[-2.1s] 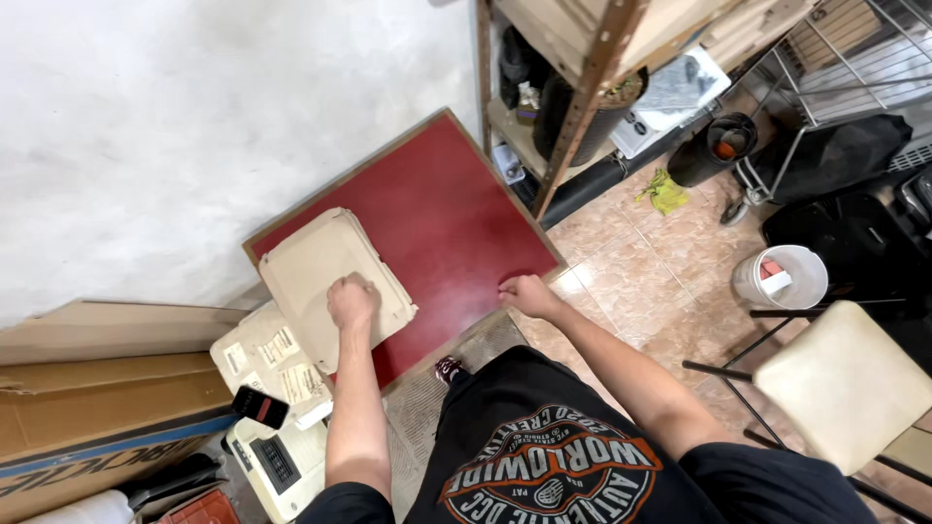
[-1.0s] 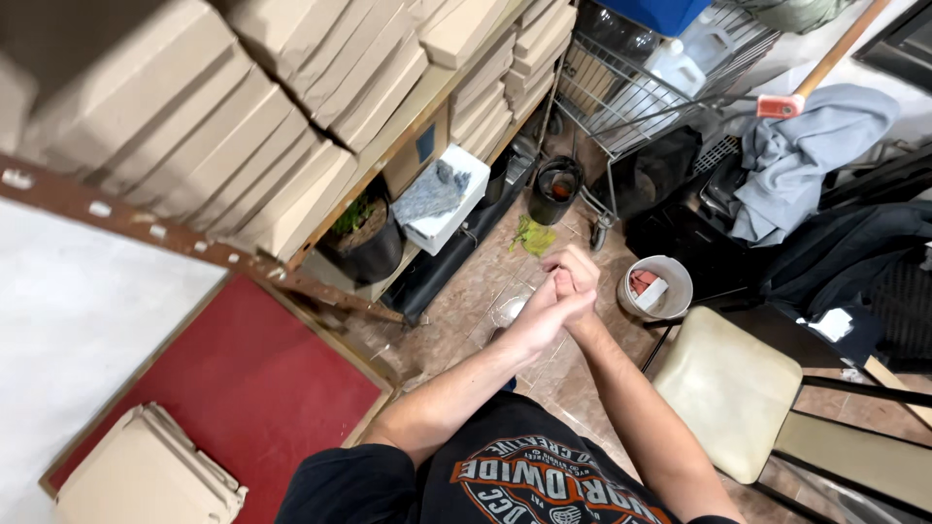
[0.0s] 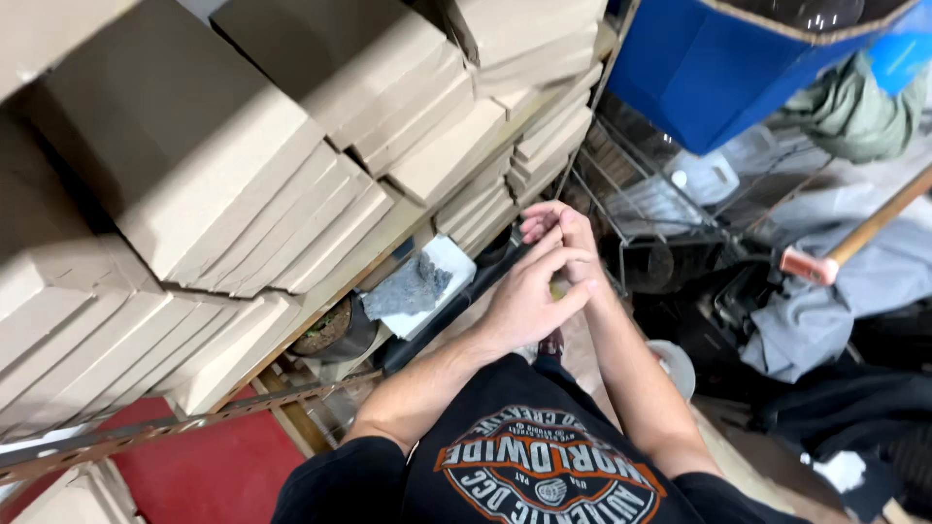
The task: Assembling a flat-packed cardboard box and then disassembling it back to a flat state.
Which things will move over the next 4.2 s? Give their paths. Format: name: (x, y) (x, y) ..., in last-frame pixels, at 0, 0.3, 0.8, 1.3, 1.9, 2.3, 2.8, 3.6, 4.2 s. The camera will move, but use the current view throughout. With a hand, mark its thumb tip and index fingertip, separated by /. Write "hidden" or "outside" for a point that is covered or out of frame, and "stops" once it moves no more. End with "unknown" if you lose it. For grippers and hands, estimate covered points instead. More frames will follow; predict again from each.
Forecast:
tan cardboard box lid: hidden (529, 69) (529, 69) (557, 70) (567, 78) (569, 96) (619, 101) (579, 211) (483, 333)
closed tan cardboard box: (527, 22) (527, 22) (527, 22) outside outside outside (510, 6) (536, 75) (536, 75)
left hand: (593, 286)/(594, 258) (567, 170)/(561, 143) (522, 113)/(501, 98) (535, 108)/(472, 90) (543, 94)/(493, 102) (550, 88)/(512, 27) (528, 79)/(486, 45) (537, 250)/(518, 236) (465, 367)/(438, 367)
right hand: (566, 205)/(527, 212) (611, 104)/(606, 99) (561, 42)/(567, 37) (581, 48)/(595, 17) (592, 35)/(599, 35) (611, 46)/(608, 33) (719, 65)/(709, 48) (666, 261)/(679, 225) (539, 326)/(538, 290)

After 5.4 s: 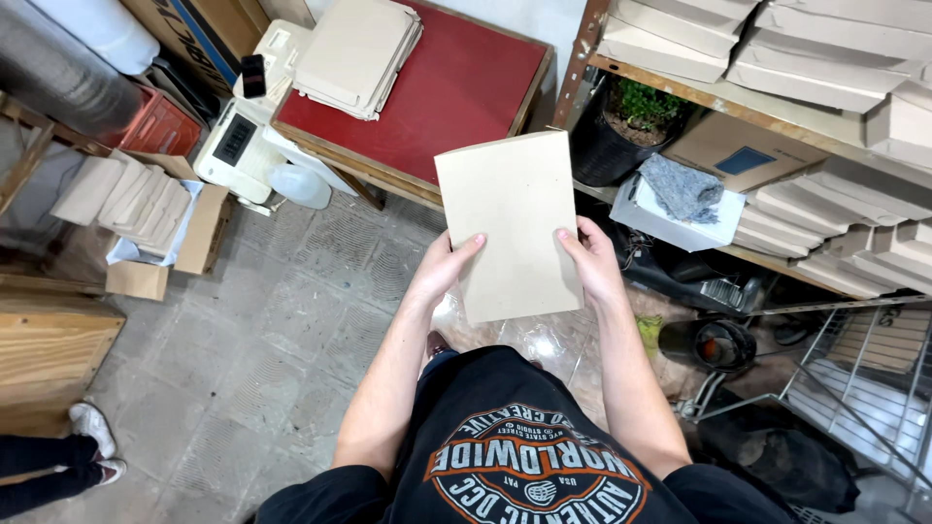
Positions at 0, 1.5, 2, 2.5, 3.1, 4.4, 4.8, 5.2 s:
tan cardboard box lid: (510, 226) (468, 95) (471, 97) (454, 29) (426, 88) (456, 100) (468, 116) (463, 126)
left hand: (488, 234)/(478, 229) (451, 72)/(439, 92) (452, 76)/(440, 91) outside/(420, 26) (408, 1)/(407, 5) (429, 26)/(425, 29) (432, 62)/(434, 53) (430, 66)/(431, 61)
right hand: (556, 231)/(559, 220) (497, 99)/(500, 112) (489, 99)/(496, 116) (486, 37)/(485, 62) (448, 74)/(466, 43) (442, 26)/(440, 33) (443, 44)/(446, 53) (437, 57)/(440, 61)

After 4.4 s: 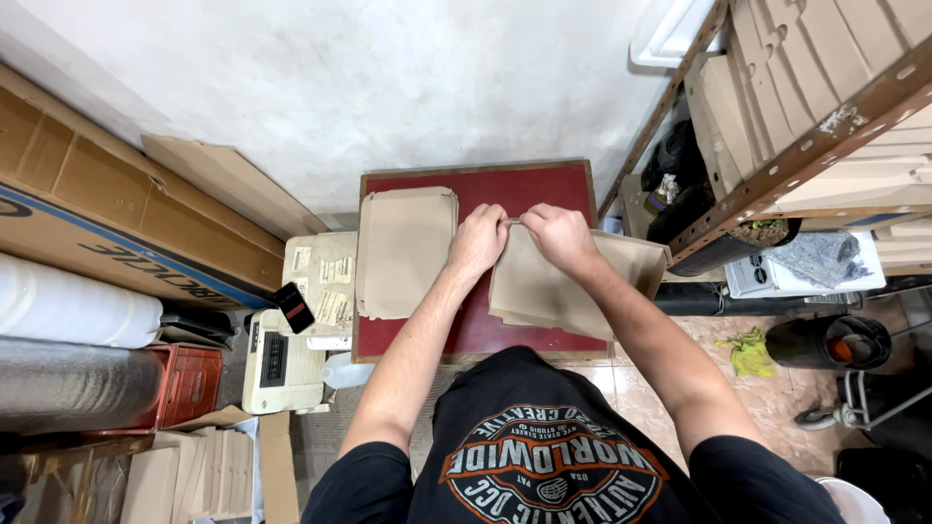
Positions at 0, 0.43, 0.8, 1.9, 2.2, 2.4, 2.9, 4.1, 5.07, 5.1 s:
tan cardboard box lid: (574, 282) (587, 289) (587, 301) (570, 310) (568, 298) (554, 273) (515, 281) (512, 311) (529, 265) (527, 261)
left hand: (508, 222)/(504, 225) (518, 249)/(514, 239) (517, 254)/(515, 247) (508, 248)/(504, 251) (504, 238)/(497, 236) (501, 243)/(498, 242) (489, 226)/(483, 218) (510, 230)/(513, 227) (479, 220)/(474, 227) (475, 218)/(470, 225)
right hand: (527, 220)/(526, 226) (533, 234)/(536, 239) (532, 248)/(533, 249) (522, 251)/(525, 254) (540, 237)/(534, 239) (569, 215)/(567, 208) (573, 215)/(587, 186) (529, 237)/(519, 239) (597, 206)/(598, 197) (602, 205)/(606, 196)

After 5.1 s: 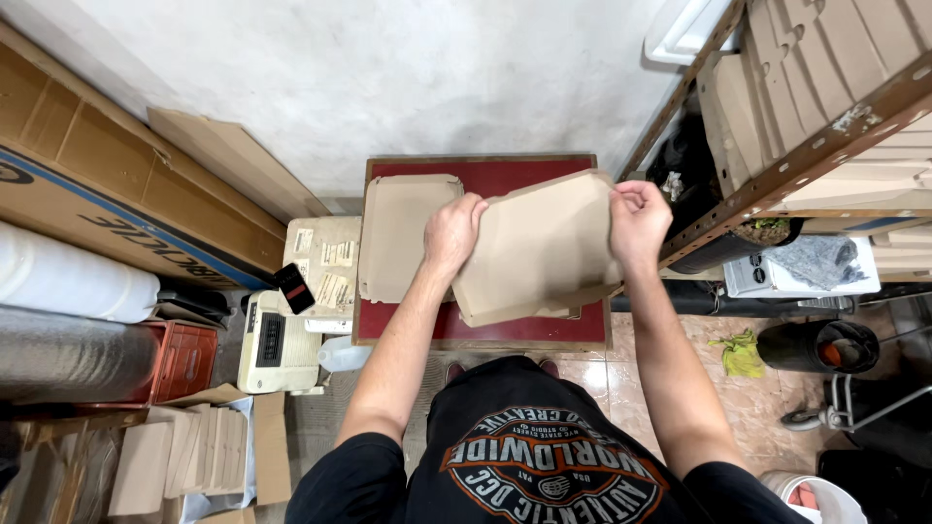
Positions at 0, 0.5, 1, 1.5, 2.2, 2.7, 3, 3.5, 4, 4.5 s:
tan cardboard box lid: (536, 247) (529, 254) (555, 287) (566, 287) (561, 251) (557, 217) (562, 188) (534, 217) (443, 228) (418, 232)
left hand: (487, 203)/(480, 210) (494, 189)/(494, 180) (513, 200)/(522, 198) (522, 210)/(516, 206) (500, 215)/(495, 227) (480, 199)/(486, 197) (455, 194)/(475, 200) (490, 247)/(470, 225) (400, 239)/(386, 247) (383, 242)/(375, 241)
right hand: (614, 195)/(618, 186) (602, 193)/(618, 182) (538, 209)/(528, 210) (539, 210)/(529, 213) (594, 185)/(591, 177) (603, 178)/(603, 176) (601, 214)/(602, 214) (593, 204)/(593, 191) (484, 236)/(485, 218) (453, 251)/(457, 229)

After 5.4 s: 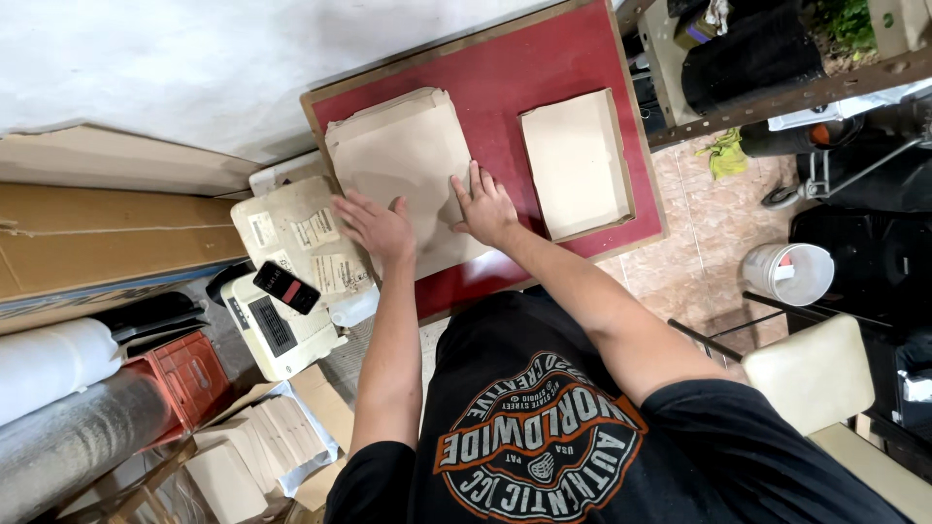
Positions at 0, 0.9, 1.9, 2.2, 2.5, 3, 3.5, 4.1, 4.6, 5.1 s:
tan cardboard box base tray: (577, 164) (577, 164) (600, 193) (598, 218) (610, 209) (637, 233) (623, 255) (608, 283) (590, 299) (586, 292)
left hand: (401, 199)/(346, 193) (432, 164)/(403, 153) (574, 144)/(577, 121) (562, 163)/(560, 165) (561, 162)/(544, 169) (611, 153)/(606, 139) (600, 154)/(597, 153) (611, 170)/(615, 158) (594, 189)/(579, 174) (576, 181)/(573, 177)
right hand: (455, 232)/(453, 178) (505, 195)/(501, 190) (587, 139)/(583, 134) (597, 160)/(595, 160) (648, 117)/(638, 119) (650, 124)/(654, 104) (655, 143)/(644, 123) (626, 167)/(622, 158) (612, 197)/(599, 189) (607, 174)/(599, 157)

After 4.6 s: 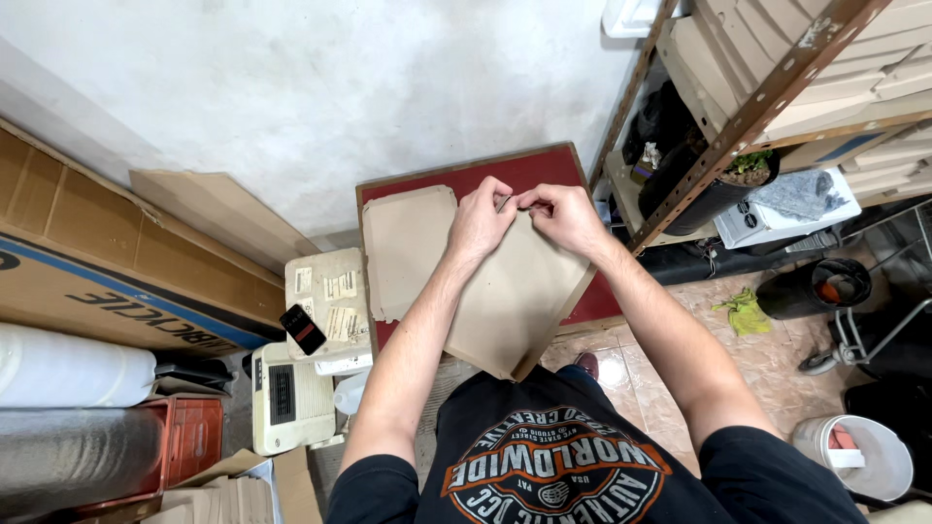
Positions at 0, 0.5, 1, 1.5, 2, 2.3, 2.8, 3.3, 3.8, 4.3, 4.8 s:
tan cardboard box base tray: (515, 291) (514, 288) (502, 260) (530, 243) (530, 248) (562, 267) (569, 276) (564, 267) (558, 246) (579, 256) (595, 255)
left hand: (516, 201)/(509, 195) (495, 185)/(499, 189) (492, 201)/(493, 194) (478, 210)/(474, 210) (477, 195)/(479, 173) (517, 197)/(518, 182) (521, 208)/(515, 204) (509, 196)/(506, 191) (485, 200)/(484, 195) (522, 184)/(519, 184) (535, 178)/(535, 181)
right hand: (533, 214)/(520, 203) (537, 206)/(528, 191) (512, 224)/(496, 188) (588, 174)/(581, 167) (590, 208)/(599, 192) (537, 199)/(532, 193) (534, 208)/(528, 208) (547, 197)/(540, 194) (596, 188)/(600, 175) (551, 185)/(543, 171) (565, 176)/(554, 177)

